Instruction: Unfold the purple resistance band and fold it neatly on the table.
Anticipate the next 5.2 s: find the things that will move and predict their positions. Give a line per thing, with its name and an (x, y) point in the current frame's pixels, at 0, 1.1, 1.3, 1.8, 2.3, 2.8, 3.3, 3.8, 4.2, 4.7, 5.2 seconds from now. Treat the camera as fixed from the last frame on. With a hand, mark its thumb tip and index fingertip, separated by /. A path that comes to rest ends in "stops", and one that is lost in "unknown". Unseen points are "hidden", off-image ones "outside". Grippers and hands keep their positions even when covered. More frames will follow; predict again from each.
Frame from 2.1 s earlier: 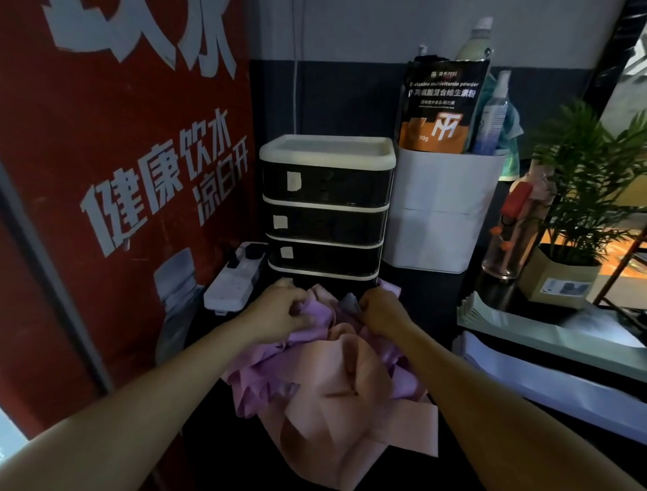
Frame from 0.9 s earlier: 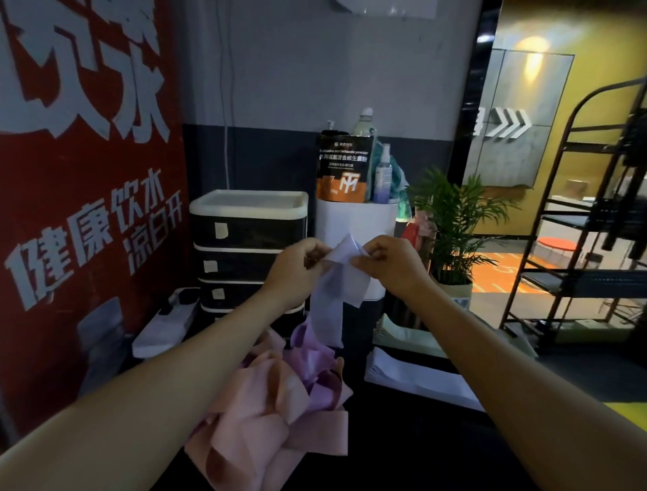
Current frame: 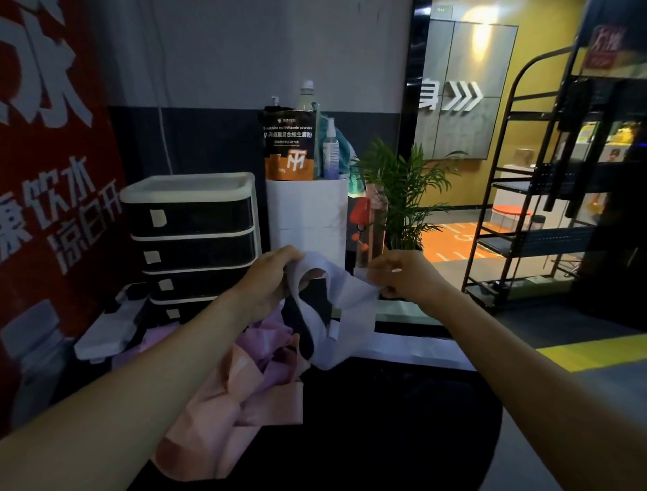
light purple resistance band: (342, 309) (357, 320) (344, 324) (365, 317) (347, 295) (360, 310) (371, 278) (389, 314) (415, 335) (414, 342) (411, 343)
left hand: (303, 256)/(306, 264) (306, 247)/(315, 253) (315, 263)/(319, 272) (363, 238)/(359, 237) (352, 217)/(355, 220) (377, 234)/(368, 229) (323, 201)/(325, 199) (301, 265)/(306, 265) (329, 309)/(331, 311) (335, 323)/(333, 323) (333, 331)/(334, 324)
right hand: (369, 273)/(367, 273) (375, 282)/(365, 283) (389, 257)/(381, 250) (363, 227)/(355, 219) (357, 210)/(356, 213) (367, 230)/(376, 226) (382, 314)/(390, 308) (462, 342)/(466, 350) (491, 331)/(488, 332) (502, 340)/(498, 345) (487, 333)/(486, 334)

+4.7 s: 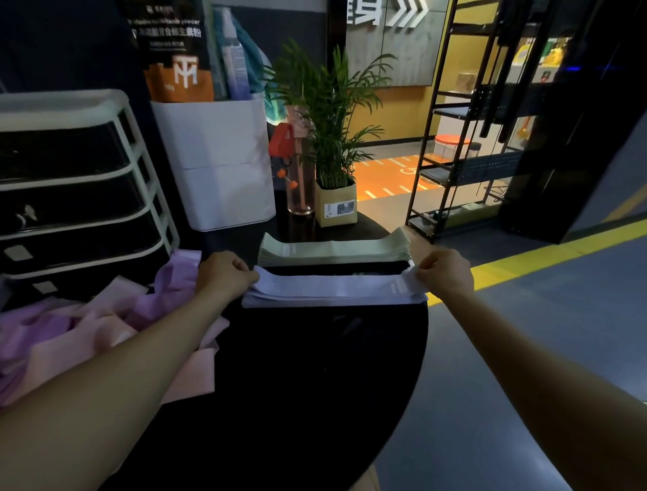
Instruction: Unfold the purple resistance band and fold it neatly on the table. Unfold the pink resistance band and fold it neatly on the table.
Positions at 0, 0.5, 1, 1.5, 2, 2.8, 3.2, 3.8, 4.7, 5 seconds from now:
light purple resistance band: (337, 285) (336, 286) (329, 289) (323, 291) (335, 280) stops
pink resistance band: hidden hidden hidden hidden hidden (103, 377) (73, 369) (57, 249) (98, 196) (134, 203)
left hand: (253, 275)/(250, 275) (251, 283)/(249, 276) (262, 307)/(259, 258) (264, 307)/(267, 270) (221, 303)/(218, 271) (78, 412)/(88, 368) (79, 413)/(62, 354) outside (89, 256)/(74, 244) (84, 245)/(72, 214)
right hand: (428, 270)/(424, 276) (414, 265)/(413, 266) (315, 296)/(318, 261) (313, 307)/(308, 272) (261, 299)/(264, 277) (116, 403)/(132, 386) (87, 382)/(93, 351) (120, 221)/(110, 223) (163, 128)/(141, 103) (217, 146)/(200, 123)

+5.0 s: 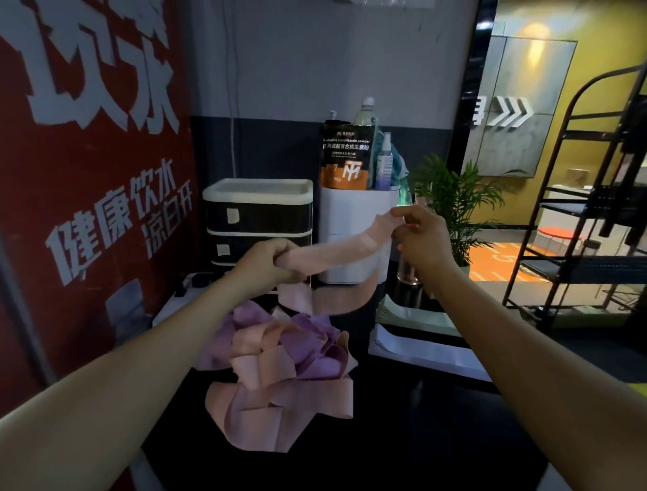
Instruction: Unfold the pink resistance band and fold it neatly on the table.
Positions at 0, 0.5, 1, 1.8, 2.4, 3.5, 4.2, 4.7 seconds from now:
pink resistance band: (339, 258) (414, 321) (466, 362) (483, 358) (516, 390) (500, 436) (479, 443) (409, 369)
left hand: (305, 279)/(305, 259) (394, 269)/(387, 259) (416, 268)/(418, 264) (448, 296)/(457, 281) (366, 355)/(364, 354) (371, 365)/(370, 363) (323, 386)/(316, 373) (305, 381)/(294, 367)
right hand: (398, 229)/(389, 213) (418, 256)/(396, 241) (443, 289)/(421, 274) (465, 247)/(462, 248) (569, 329)/(568, 332) (519, 407)/(518, 393) (367, 383)/(364, 364) (349, 360)/(342, 364)

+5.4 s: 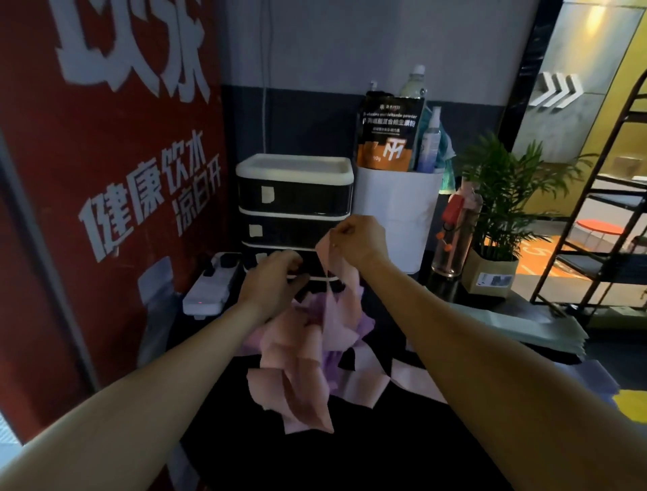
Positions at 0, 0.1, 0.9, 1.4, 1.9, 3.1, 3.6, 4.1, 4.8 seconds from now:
pink resistance band: (342, 289) (334, 278) (352, 238) (345, 245) (344, 276) (343, 276) (362, 247) (402, 273) (461, 360)
left hand: (305, 277)/(302, 266) (314, 255)/(310, 252) (309, 233)/(312, 240) (290, 205)/(298, 217) (328, 199)/(335, 215) (325, 201)/(329, 197) (309, 180)/(311, 180) (335, 205)/(338, 202) (371, 286)/(374, 283)
right hand: (336, 230)/(330, 233) (336, 220)/(330, 222) (408, 189)/(406, 187) (393, 220)/(386, 223) (336, 217)/(330, 218) (325, 241)/(329, 229) (383, 265)/(387, 263) (459, 321)/(467, 325) (558, 387)/(554, 398)

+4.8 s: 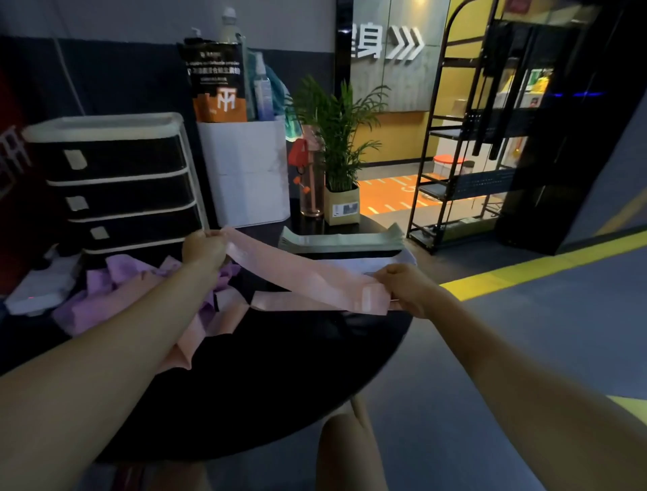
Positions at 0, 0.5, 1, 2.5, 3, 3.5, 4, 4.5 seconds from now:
pink resistance band: (298, 302) (298, 302) (298, 302) (317, 306) (311, 307) (329, 307) stops
pink resistance band: (303, 275) (309, 307) (318, 305) (315, 302) (309, 304) (329, 305) stops
pink resistance band: hidden hidden hidden hidden hidden hidden (162, 321) (149, 306)
left hand: (220, 235)/(225, 232) (239, 261)/(244, 264) (237, 264)/(241, 261) (256, 293)/(259, 283) (255, 295)/(259, 288) (251, 291)/(256, 281) (176, 338)/(177, 320) (140, 289)/(122, 299)
right hand: (374, 275)/(370, 282) (369, 287)/(367, 303) (393, 285)/(402, 300) (314, 306)/(325, 278) (315, 306)/(323, 285) (308, 299)/(313, 284) (200, 350)/(201, 326) (182, 312)/(181, 300)

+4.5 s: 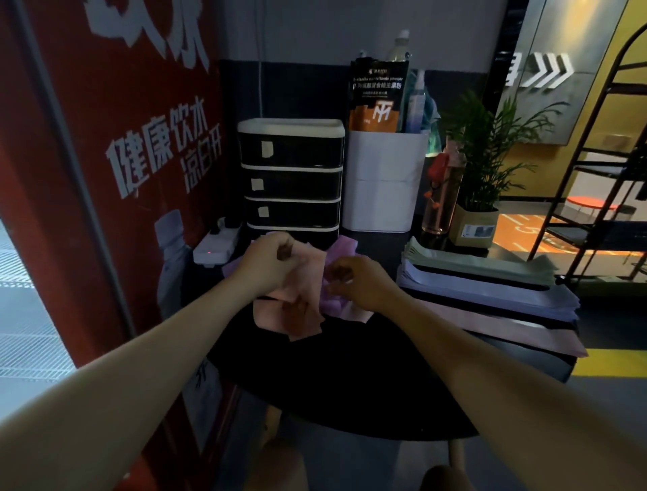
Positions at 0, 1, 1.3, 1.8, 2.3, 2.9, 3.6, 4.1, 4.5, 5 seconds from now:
pink resistance band: (305, 273) (348, 201) (380, 221) (332, 201) (356, 207) (377, 193) (386, 219) (432, 216) (478, 237) (470, 283)
left hand: (301, 257)/(291, 260) (315, 115)/(301, 120) (373, 149)/(358, 126) (344, 129)/(356, 115) (384, 137)/(369, 121) (374, 118)/(381, 107) (394, 134)/(397, 124) (424, 232)/(429, 214) (432, 261)/(418, 264) (391, 278)/(388, 276)
right hand: (330, 286)/(327, 276) (351, 135)/(356, 136) (348, 125)/(361, 122) (348, 122)/(345, 127) (367, 103)/(364, 121) (389, 110)/(386, 103) (398, 128)/(399, 126) (472, 111)/(475, 113) (573, 180)/(583, 178) (586, 271)/(585, 268)

